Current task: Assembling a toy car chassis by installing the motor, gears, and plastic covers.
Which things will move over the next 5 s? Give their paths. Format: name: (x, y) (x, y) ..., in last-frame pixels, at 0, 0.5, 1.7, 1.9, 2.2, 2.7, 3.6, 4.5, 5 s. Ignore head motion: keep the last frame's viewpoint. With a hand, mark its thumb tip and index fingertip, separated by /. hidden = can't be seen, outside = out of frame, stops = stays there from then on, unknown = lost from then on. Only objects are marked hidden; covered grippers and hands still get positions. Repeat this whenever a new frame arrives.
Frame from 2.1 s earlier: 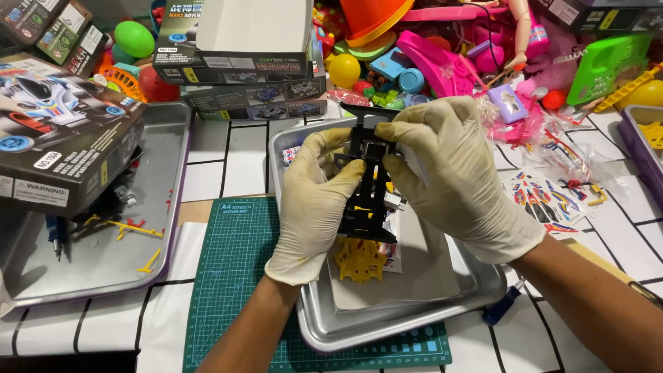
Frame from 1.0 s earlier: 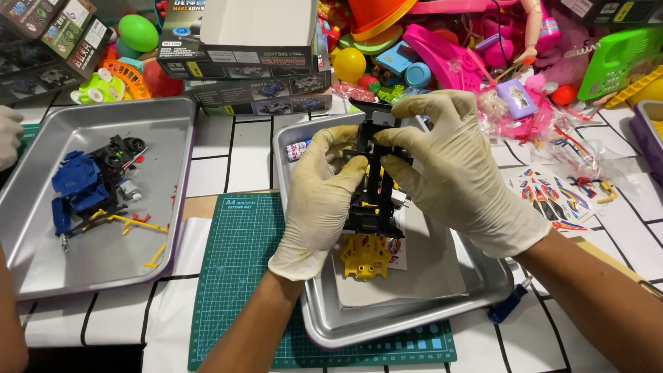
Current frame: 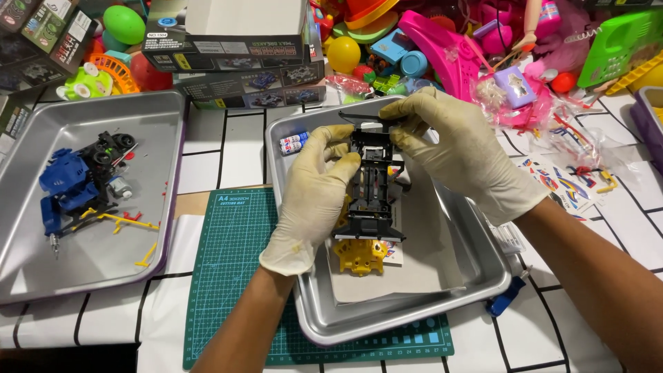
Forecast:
black toy car chassis: (370, 179) (368, 181) (320, 148) (313, 144) (312, 146) (317, 149) (324, 148) (334, 151) (349, 161)
left hand: (355, 159)/(355, 132) (367, 165)/(356, 134) (310, 131)/(287, 102) (303, 127)/(277, 101) (303, 129)/(278, 102) (306, 134)/(280, 105) (317, 135)/(293, 100) (329, 141)/(310, 102) (344, 149)/(331, 110)
right hand: (391, 135)/(386, 115) (389, 141)/(385, 117) (386, 172)/(376, 170) (383, 166)/(371, 170) (385, 166)/(373, 177) (391, 173)/(392, 171) (369, 176)/(365, 164) (404, 119)/(375, 115) (388, 131)/(355, 125)

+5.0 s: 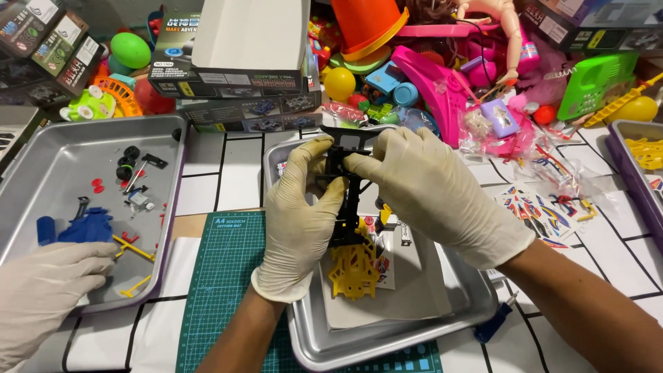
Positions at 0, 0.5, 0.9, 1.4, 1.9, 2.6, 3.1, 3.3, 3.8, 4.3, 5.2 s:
black toy car chassis: (347, 190) (342, 185) (340, 185) (343, 188) (346, 191) (307, 172) stops
left hand: (343, 178)/(331, 142) (337, 172)/(321, 141) (335, 176)/(319, 140) (339, 174)/(323, 141) (344, 176)/(329, 142) (292, 162)/(268, 131) (295, 164)/(274, 132) (295, 163)/(275, 131) (297, 164)/(278, 134) (303, 164)/(284, 132) (297, 163)/(278, 133)
right hand: (384, 161)/(353, 156) (387, 144)/(374, 132) (369, 167)/(364, 142) (362, 172)/(363, 155) (369, 169)/(370, 152) (373, 187)/(361, 194) (380, 187)/(369, 186) (392, 185)/(374, 182) (391, 182)/(389, 172) (389, 193)/(385, 182) (396, 212)/(400, 208)

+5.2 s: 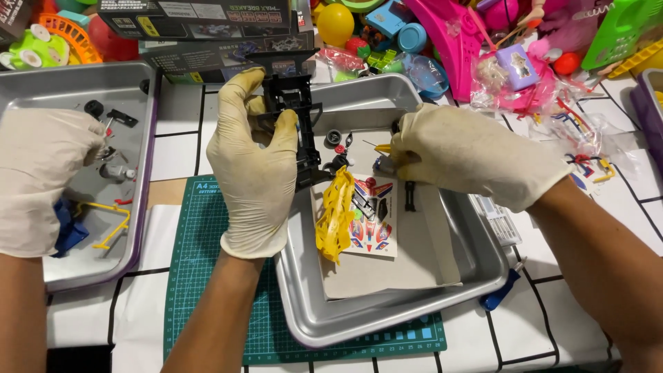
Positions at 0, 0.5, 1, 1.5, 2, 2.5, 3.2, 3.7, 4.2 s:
black toy car chassis: (298, 122) (306, 122) (313, 129) (320, 134) (337, 146) (341, 160) (346, 155) stops
left hand: (285, 115)/(260, 76) (296, 111)/(266, 71) (301, 115)/(273, 73) (314, 119)/(292, 83) (338, 130)/(320, 89) (341, 143)/(336, 112) (344, 141)/(334, 105) (343, 138)/(332, 101) (346, 142)/(336, 105)
right hand: (398, 172)/(403, 169) (416, 154)/(413, 162) (390, 159)/(415, 161) (385, 140)/(376, 135) (369, 125)/(365, 122) (379, 130)/(360, 112) (378, 122)/(364, 127) (372, 130)/(363, 111) (379, 123)/(361, 115)

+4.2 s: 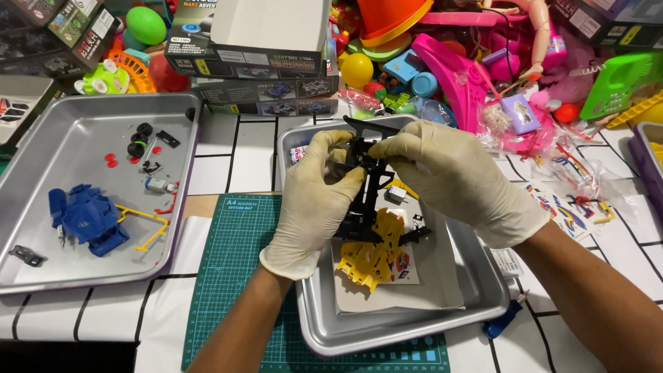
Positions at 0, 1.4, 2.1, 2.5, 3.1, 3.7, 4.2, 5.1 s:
left hand: (362, 172)/(355, 140) (364, 171)/(351, 134) (356, 165)/(339, 130) (353, 160)/(332, 124) (355, 162)/(336, 128) (354, 160)/(335, 128) (358, 163)/(339, 129) (366, 170)/(351, 131)
right hand: (391, 156)/(376, 149) (382, 153)/(388, 150) (397, 143)/(390, 130) (377, 152)/(375, 142) (369, 157)/(372, 149) (382, 160)/(374, 134) (380, 168)/(369, 149) (378, 165)/(381, 155)

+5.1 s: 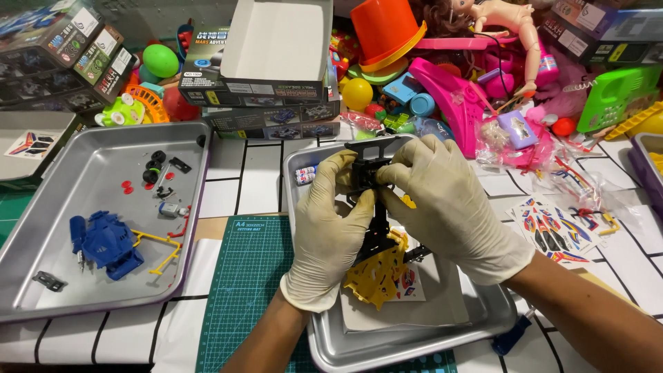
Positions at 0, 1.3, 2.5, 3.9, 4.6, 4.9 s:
black toy car chassis: (374, 199) (375, 201) (359, 195) (324, 192) (330, 198) (329, 198)
left hand: (368, 190)/(353, 155) (370, 189)/(351, 154) (349, 183)/(322, 156) (318, 180)/(301, 148) (321, 192)/(315, 165) (320, 190)/(312, 167)
right hand: (380, 185)/(382, 175) (374, 180)/(382, 176) (415, 197)/(410, 186) (407, 207)/(395, 200) (367, 216)/(361, 207) (373, 218)/(363, 209)

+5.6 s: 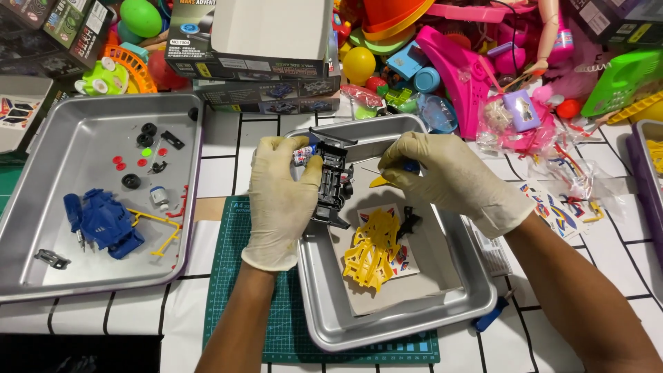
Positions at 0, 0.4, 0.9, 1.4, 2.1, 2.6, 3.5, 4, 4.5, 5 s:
black toy car chassis: (331, 179) (326, 164) stops
small silver motor: (410, 167) (398, 173) (380, 182) (367, 191) (372, 192) (372, 187) (373, 186) (377, 184) (384, 185) (383, 181)
left hand: (318, 160)/(308, 143) (376, 183)/(371, 169) (396, 188)/(385, 183) (372, 193)/(371, 187) (371, 201)/(378, 174) (374, 196)/(381, 166) (379, 195)/(379, 167) (384, 202)/(375, 162) (387, 199)/(388, 166) (384, 196)/(379, 160)
right hand: (383, 180)/(383, 165) (378, 180)/(378, 169) (380, 172)/(381, 162) (384, 180)/(391, 173) (389, 182)/(390, 172) (385, 182)/(391, 167) (392, 175)/(397, 161) (392, 173)/(395, 160) (396, 166)/(395, 155) (398, 165)/(397, 154)

